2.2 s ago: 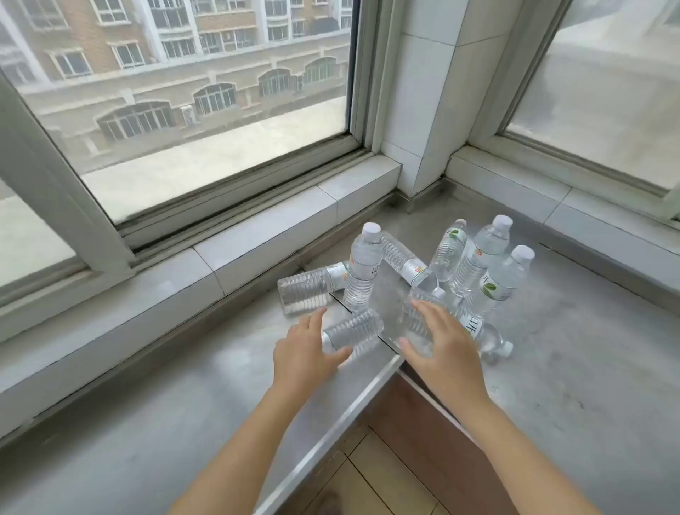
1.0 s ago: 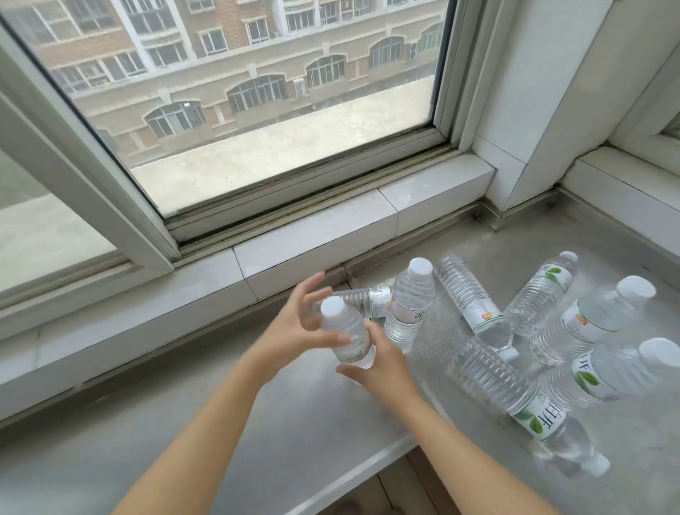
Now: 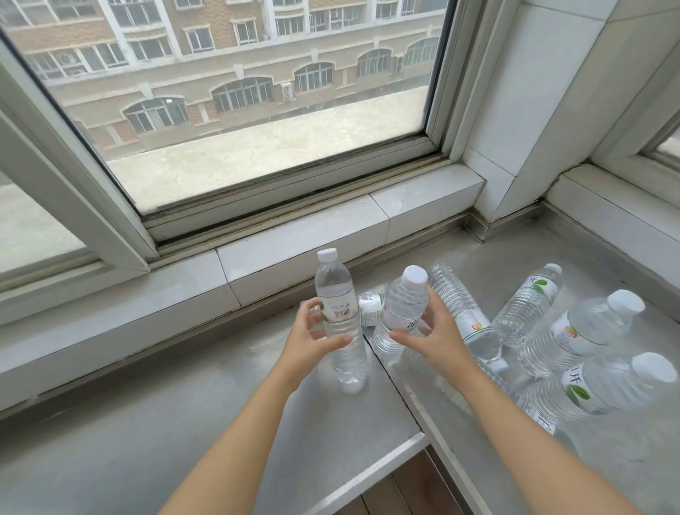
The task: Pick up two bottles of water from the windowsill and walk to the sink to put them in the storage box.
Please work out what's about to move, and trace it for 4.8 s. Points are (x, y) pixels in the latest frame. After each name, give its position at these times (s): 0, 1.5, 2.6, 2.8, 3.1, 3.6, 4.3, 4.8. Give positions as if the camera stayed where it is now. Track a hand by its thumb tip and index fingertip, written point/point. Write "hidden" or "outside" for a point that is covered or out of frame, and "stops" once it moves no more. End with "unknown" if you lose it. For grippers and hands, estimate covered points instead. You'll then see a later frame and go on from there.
clear water bottle with green leaf label: (339, 313) (245, 324) hidden hidden hidden hidden hidden hidden
clear water bottle with white label: (402, 315) (354, 347) hidden hidden hidden hidden hidden hidden
left hand: (353, 337)/(328, 301) (272, 342)/(220, 277) unknown
right hand: (390, 337)/(407, 285) (326, 382)/(360, 295) unknown

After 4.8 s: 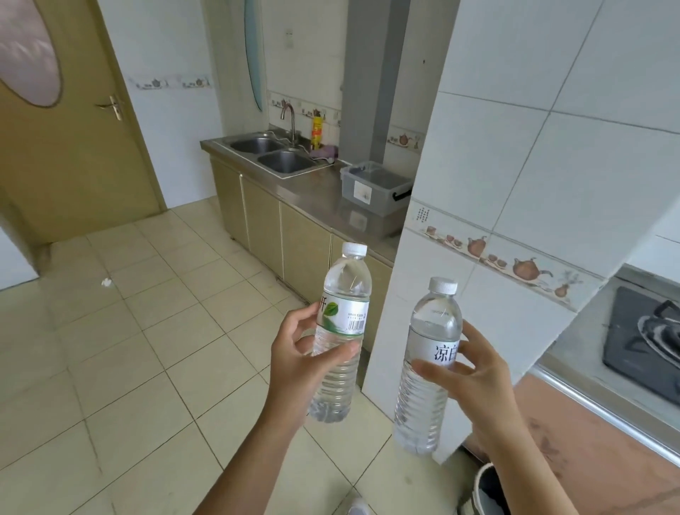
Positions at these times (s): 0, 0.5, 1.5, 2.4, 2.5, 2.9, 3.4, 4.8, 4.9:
clear water bottle with green leaf label: (341, 331) (330, 202) (346, 146) (396, 169) (396, 169) (395, 175) stops
clear water bottle with white label: (429, 365) (375, 230) (375, 167) (411, 181) stops
left hand: (356, 354)/(325, 308) (342, 211)/(318, 197) (351, 152)/(342, 140) (399, 176)/(396, 165) (400, 176)/(396, 164) (398, 181)/(396, 172) stops
right hand: (415, 369)/(442, 317) (367, 221)/(376, 197) (364, 156)/(380, 148) (398, 169)/(418, 165) (398, 171)/(417, 166) (396, 175)/(414, 169) (401, 170)/(414, 160) (404, 172)/(417, 162) (403, 173)/(417, 165)

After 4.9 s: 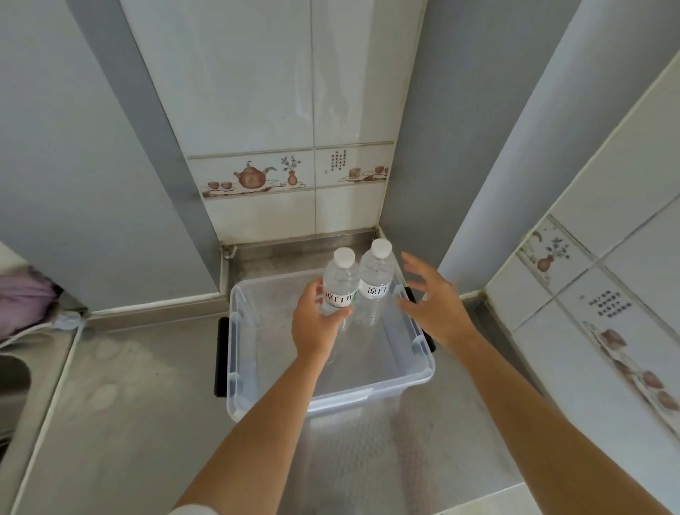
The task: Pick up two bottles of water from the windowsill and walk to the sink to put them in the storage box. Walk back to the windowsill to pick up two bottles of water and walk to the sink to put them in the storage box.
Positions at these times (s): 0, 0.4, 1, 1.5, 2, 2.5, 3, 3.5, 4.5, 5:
clear water bottle with green leaf label: (339, 291) (338, 288) (341, 309) (341, 309) (341, 309) hidden hidden hidden hidden hidden
left hand: (353, 308)/(329, 283) (356, 305)/(326, 283) (392, 396)/(376, 365) outside outside unknown
right hand: (393, 299)/(402, 255) (408, 330)/(413, 286) (497, 430)/(492, 383) outside unknown

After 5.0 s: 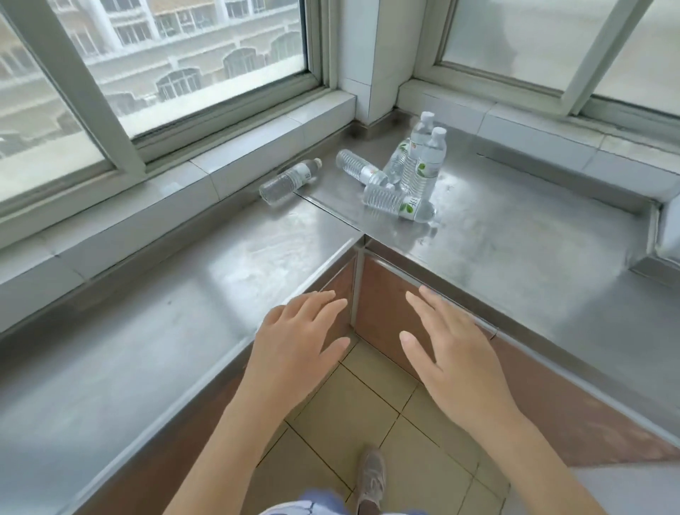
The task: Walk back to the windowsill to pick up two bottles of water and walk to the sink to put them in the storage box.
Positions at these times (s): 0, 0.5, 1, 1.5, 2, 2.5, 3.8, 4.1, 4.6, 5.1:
clear water bottle with green leaf label: (398, 204) (398, 204) (398, 204) (400, 207) (370, 173) (371, 182) (330, 112) (303, 164) outside hidden
clear water bottle with green leaf label: (427, 167) (427, 167) (427, 167) (427, 167) (427, 167) (428, 164) (399, 119) (368, 147) (251, 390) hidden
left hand: (342, 342)/(338, 306) (365, 227)/(365, 202) (392, 211)/(405, 192) (394, 210)/(399, 195) (384, 184)/(364, 171) (383, 194)/(363, 180) (358, 129)/(322, 116) (340, 174)/(285, 166) (251, 469)/outside unknown
right hand: (408, 332)/(407, 290) (411, 206)/(412, 194) (418, 179)/(424, 174) (423, 179)/(427, 171) (420, 179)/(437, 163) (413, 179)/(429, 162) (388, 136)/(394, 113) (364, 168)/(360, 123) (269, 431)/(203, 353) unknown

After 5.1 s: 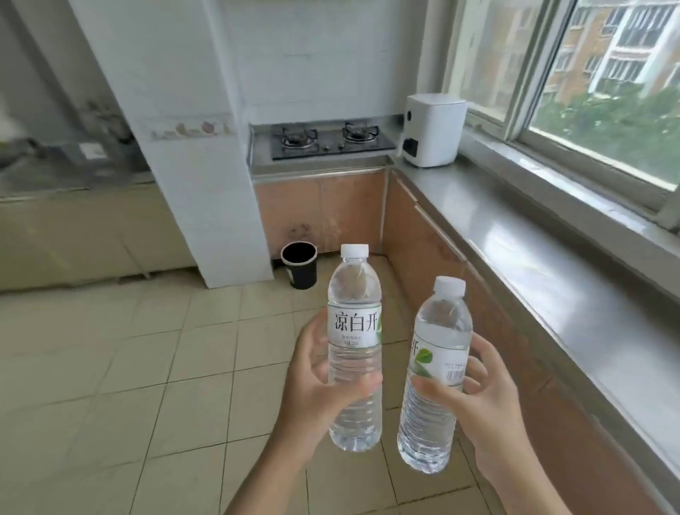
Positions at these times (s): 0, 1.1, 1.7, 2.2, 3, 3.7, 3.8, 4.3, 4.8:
clear water bottle with green leaf label: (355, 346) (144, 211) (94, 160) (58, 142) (37, 124) (74, 111) (85, 117) (99, 132) (105, 138)
clear water bottle with green leaf label: (435, 374) (182, 191) (127, 150) (88, 134) (64, 115) (80, 99) (85, 102) (102, 123) (107, 130)
left hand: (383, 388)/(343, 315) (163, 205)/(118, 195) (107, 158)/(73, 146) (71, 139)/(39, 129) (43, 124)/(22, 113) (73, 110)/(69, 106) (83, 117)/(80, 111) (94, 130)/(95, 125) (100, 137)/(98, 130)
right hand: (415, 393)/(450, 334) (179, 205)/(182, 179) (125, 160)/(127, 141) (87, 143)/(85, 129) (63, 124)/(68, 110) (74, 104)/(87, 96) (80, 108)/(92, 98) (97, 130)/(106, 120) (103, 136)/(109, 125)

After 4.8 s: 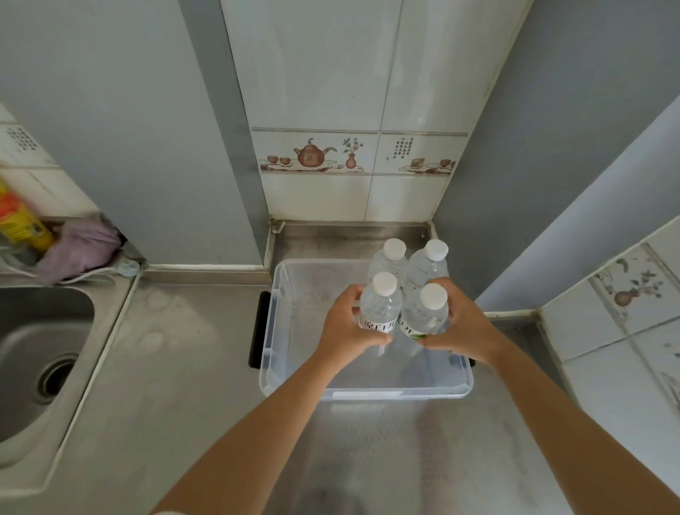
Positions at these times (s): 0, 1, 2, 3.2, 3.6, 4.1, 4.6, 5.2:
clear water bottle with green leaf label: (379, 312) (387, 321) (387, 321) (386, 331) (386, 331) (386, 331) hidden hidden
clear water bottle with green leaf label: (421, 320) (429, 322) (429, 323) (427, 333) (427, 333) (427, 333) hidden hidden
left hand: (391, 340)/(374, 297) (406, 303)/(399, 282) (406, 305)/(404, 274) (388, 342)/(384, 310) outside outside unknown
right hand: (412, 346)/(418, 290) (428, 301)/(425, 278) (437, 305)/(421, 280) (476, 352)/(476, 321) outside unknown

